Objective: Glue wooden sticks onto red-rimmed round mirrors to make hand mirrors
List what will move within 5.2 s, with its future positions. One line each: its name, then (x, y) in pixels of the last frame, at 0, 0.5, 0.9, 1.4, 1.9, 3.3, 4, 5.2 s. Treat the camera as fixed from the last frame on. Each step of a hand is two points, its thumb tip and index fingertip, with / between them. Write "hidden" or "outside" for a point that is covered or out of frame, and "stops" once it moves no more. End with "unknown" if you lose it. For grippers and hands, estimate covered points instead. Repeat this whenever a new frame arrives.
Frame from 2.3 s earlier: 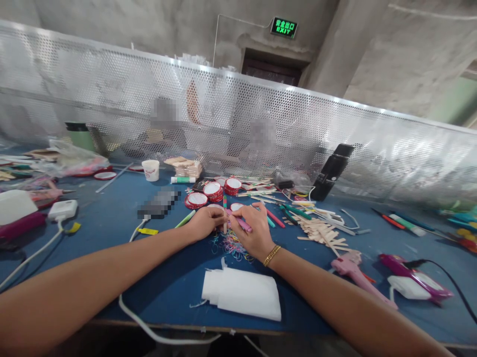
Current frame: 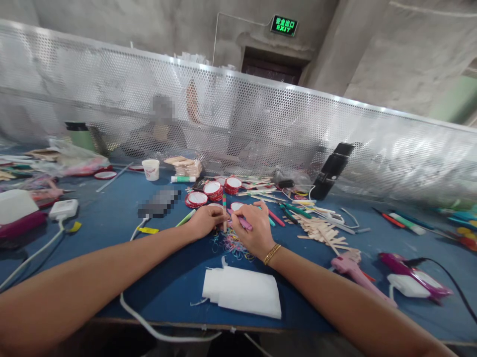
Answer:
pink marker pen: (241, 220) (240, 221) (239, 221) (241, 221) (242, 219) (243, 214) (261, 196) (249, 213)
right hand: (234, 215)/(235, 221) (233, 216)/(234, 221) (232, 217)/(233, 222) (234, 216)/(235, 222) (235, 215)/(236, 220) (237, 212)/(234, 207) (250, 196)/(249, 200) (241, 210)/(242, 214)

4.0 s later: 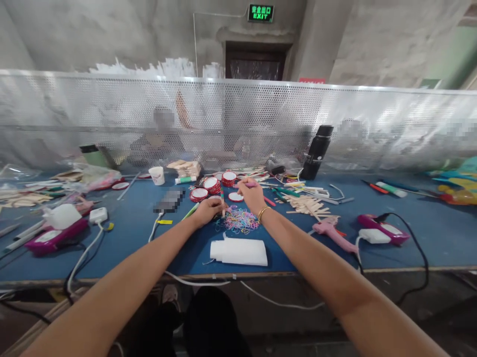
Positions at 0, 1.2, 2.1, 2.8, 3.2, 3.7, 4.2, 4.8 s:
pink marker pen: (248, 184) (240, 199) (239, 200) stops
right hand: (240, 186)/(239, 189) (233, 198)/(235, 201) stops

